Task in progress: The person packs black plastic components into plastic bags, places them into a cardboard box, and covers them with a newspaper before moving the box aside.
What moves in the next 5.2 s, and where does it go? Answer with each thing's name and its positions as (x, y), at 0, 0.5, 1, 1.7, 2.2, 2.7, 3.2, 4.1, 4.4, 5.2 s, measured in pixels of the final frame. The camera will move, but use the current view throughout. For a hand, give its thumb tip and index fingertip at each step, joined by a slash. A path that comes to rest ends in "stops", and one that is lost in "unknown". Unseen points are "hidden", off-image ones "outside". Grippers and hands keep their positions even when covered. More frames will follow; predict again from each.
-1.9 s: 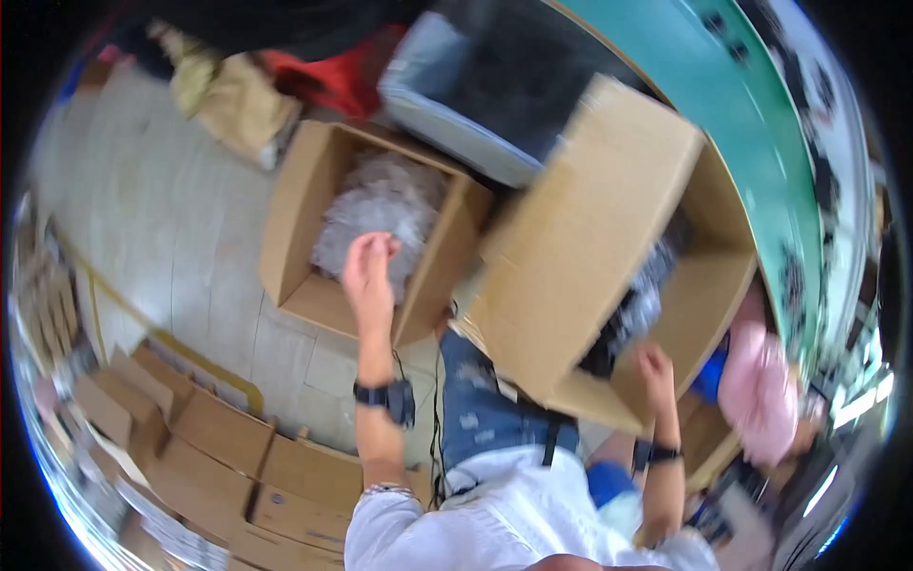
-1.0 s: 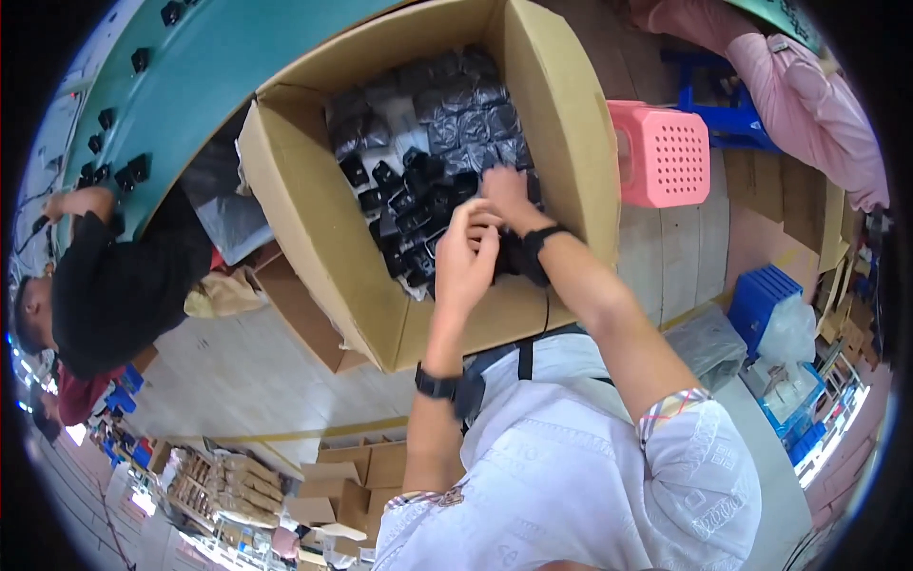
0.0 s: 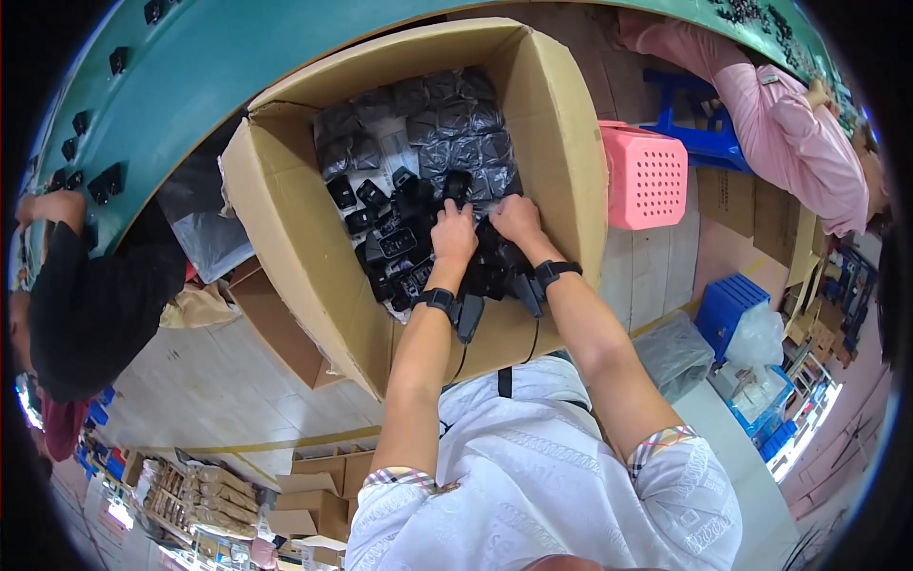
bunch of clear plastic bags: hidden hidden (454, 314) (445, 275) (439, 248) (430, 291) (424, 293) hidden hidden (438, 246)
small bunch of clear plastic bags: hidden hidden hidden (504, 243) (500, 230) (498, 208) (497, 224) (479, 189) (489, 183) (485, 211)
left hand: (471, 225)/(467, 211) (472, 223)/(467, 220) (454, 277)/(444, 261) (453, 223)/(440, 212) (434, 249)/(429, 243) (424, 289)/(414, 281) (402, 293)/(406, 290) (430, 193)/(426, 182) (440, 185)/(437, 184) (423, 221)/(412, 222)
right hand: (497, 211)/(500, 214) (493, 210)/(497, 207) (469, 291)/(473, 287) (504, 249)/(511, 248) (515, 224)/(510, 217) (479, 171)/(496, 175) (493, 178)/(501, 183) (501, 180)/(501, 182) (505, 187)/(506, 187) (476, 181)/(484, 176)

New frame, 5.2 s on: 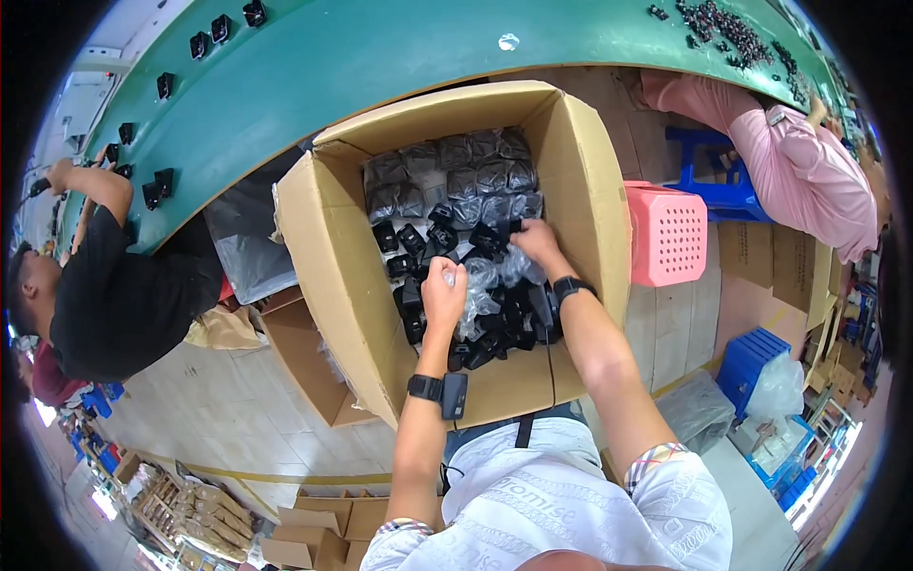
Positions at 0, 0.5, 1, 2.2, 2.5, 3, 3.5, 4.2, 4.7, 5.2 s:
bunch of clear plastic bags: (475, 293) (457, 246) (446, 241) (440, 304) (450, 263) (467, 263) (484, 263) (455, 270) (446, 220) (459, 216)
small bunch of clear plastic bags: (519, 266) (514, 271) (517, 303) (507, 271) (508, 231) (506, 259) (520, 296) (498, 220) (511, 272) (504, 228)
left hand: (463, 268)/(452, 268) (448, 225)/(447, 210) (479, 214)/(480, 209) (439, 290)/(434, 277) (440, 253)/(445, 230) (497, 230)/(489, 224) (469, 255)/(465, 257) (453, 246)/(442, 240) (482, 182)/(461, 187) (443, 205)/(444, 207)
right hand: (513, 236)/(520, 232) (510, 291)/(523, 290) (529, 278)/(527, 271) (525, 242)/(530, 250) (519, 204)/(530, 194) (518, 225)/(523, 229) (545, 267)/(552, 276) (499, 174)/(506, 163) (523, 231)/(527, 229) (523, 187)/(535, 181)

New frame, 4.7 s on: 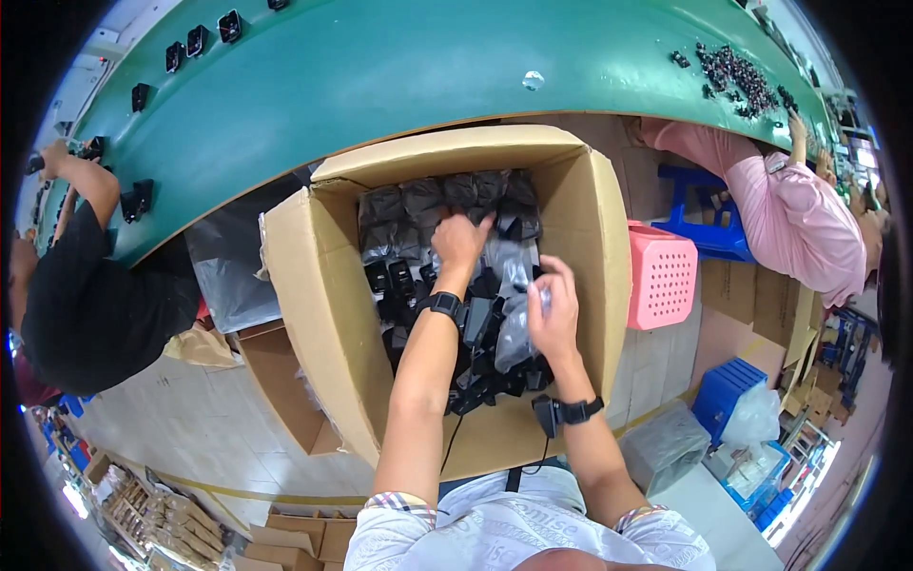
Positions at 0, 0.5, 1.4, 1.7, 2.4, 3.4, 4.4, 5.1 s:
bunch of clear plastic bags: (445, 257) (463, 260) (477, 353) (470, 359) (434, 334) (478, 325) (495, 371) (468, 357)
small bunch of clear plastic bags: (516, 325) (504, 268) (507, 360) (500, 377) (506, 249) (495, 313) (531, 386) (512, 346)
left hand: (487, 219)/(463, 223) (447, 248)/(448, 249) (475, 312)/(485, 329) (472, 317)/(466, 332) (417, 327)/(415, 327) (472, 290)/(468, 286) (456, 317)/(484, 317) (455, 330)/(455, 334)
right hand: (531, 283)/(536, 282) (527, 227)/(540, 221) (499, 325)/(498, 321) (493, 352)/(485, 343) (511, 205)/(530, 191) (504, 278)/(507, 294) (502, 326)/(504, 333) (498, 295)/(498, 285)

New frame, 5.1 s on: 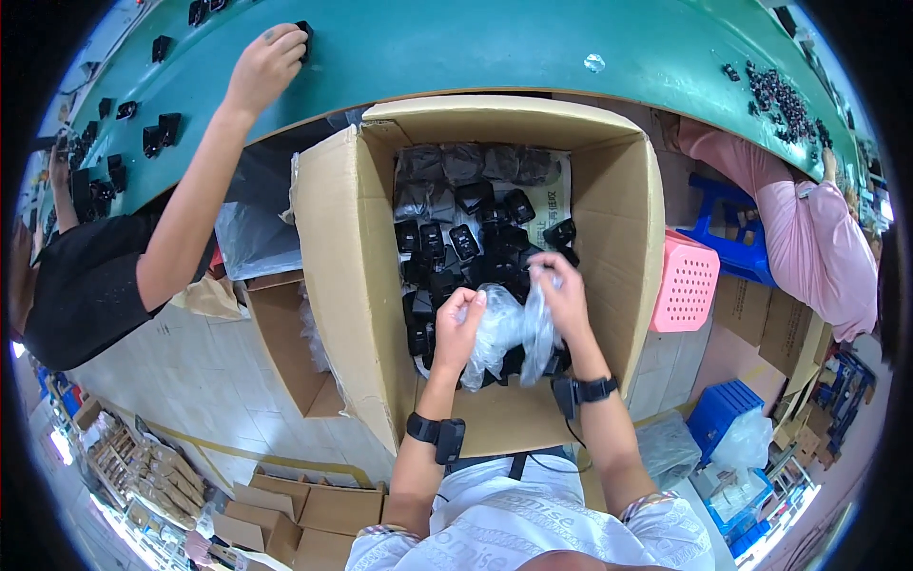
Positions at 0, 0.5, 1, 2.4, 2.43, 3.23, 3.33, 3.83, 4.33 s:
bunch of clear plastic bags: (494, 331) (478, 324) (485, 300) (480, 333) stops
small bunch of clear plastic bags: (539, 325) (532, 198) (507, 278) hidden hidden hidden hidden hidden hidden
crumpled clear plastic bags: hidden hidden hidden (521, 209) (524, 221) (471, 175) (471, 184) (471, 183) (507, 240)
left hand: (484, 301)/(483, 305) (467, 312)/(469, 286) (460, 303)/(463, 271) (477, 293)/(485, 297) stops
right hand: (531, 271)/(532, 261) (544, 156)/(549, 159) (505, 245)/(510, 247) (544, 193)/(545, 193) (542, 201)/(543, 201) (476, 149)/(483, 145) (482, 160)/(485, 157) (475, 153)/(486, 143) (497, 198)/(501, 200)

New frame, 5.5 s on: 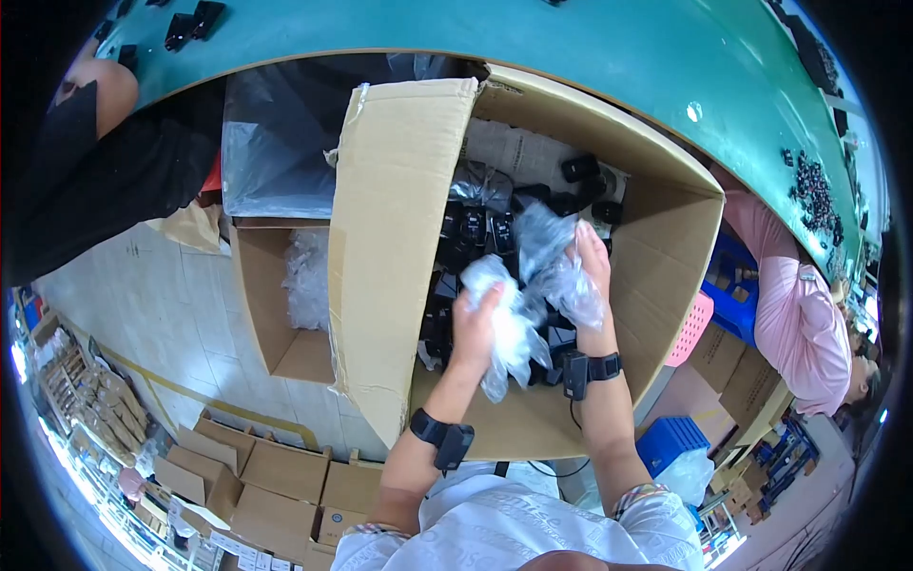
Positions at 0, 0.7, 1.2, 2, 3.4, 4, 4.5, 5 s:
bunch of clear plastic bags: (504, 327) (516, 319) (514, 315) (506, 321) (527, 376) (525, 346) (512, 332) (515, 333)
crumpled clear plastic bags: (559, 268) (554, 294) (547, 295) hidden hidden hidden hidden hidden
clear plastic wrappers: hidden hidden hidden hidden (524, 187) (575, 250) (548, 305) (546, 304)
left hand: (500, 287)/(505, 279) (521, 298)/(513, 277) (508, 285)/(515, 274) (505, 294)/(509, 283) (544, 374)/(555, 354) (535, 325)/(535, 317) (504, 288)/(512, 282) (496, 288)/(509, 282)
right hand: (562, 233)/(557, 242) (540, 292)/(560, 263) (572, 262)/(565, 274) (539, 250)/(532, 242) (546, 190)/(550, 198) (593, 268)/(592, 270) (550, 340)/(553, 343) (556, 338)/(550, 338)

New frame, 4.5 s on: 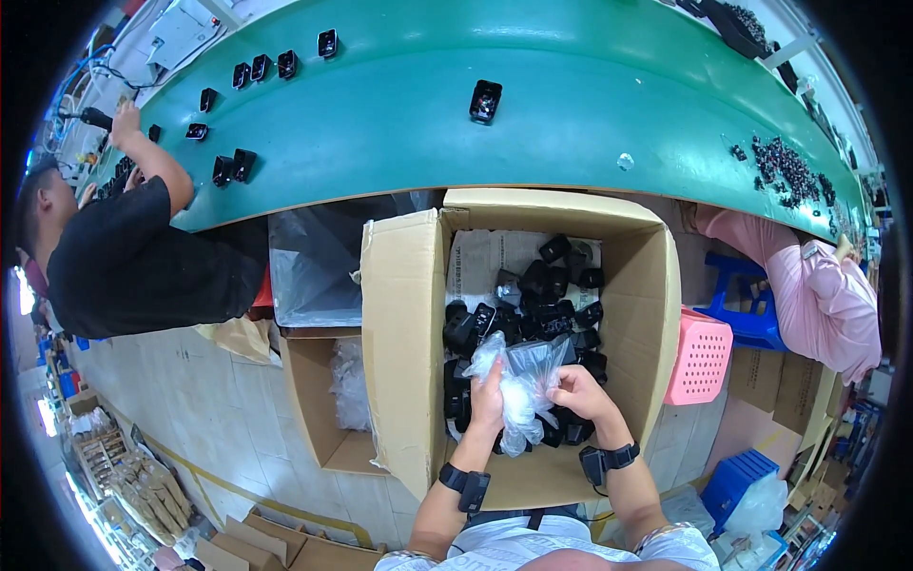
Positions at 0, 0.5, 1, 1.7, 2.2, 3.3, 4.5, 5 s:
bunch of clear plastic bags: (514, 393) (517, 393) (521, 395) (519, 393) (530, 403) (533, 404) (540, 400) (530, 393)
left hand: (501, 358)/(509, 353) (495, 359)/(507, 354) (512, 371)/(515, 375) (525, 372)/(523, 369) (535, 380)/(535, 376) (543, 383)/(541, 376) (548, 380)/(548, 377) (534, 370)/(535, 366)
right hand: (546, 392)/(550, 395) (551, 390)/(546, 391) (554, 401)/(560, 401) (550, 414)/(557, 412) (541, 387)/(556, 399) (542, 334)/(556, 324) (528, 272)/(526, 274) (522, 280)/(529, 281)

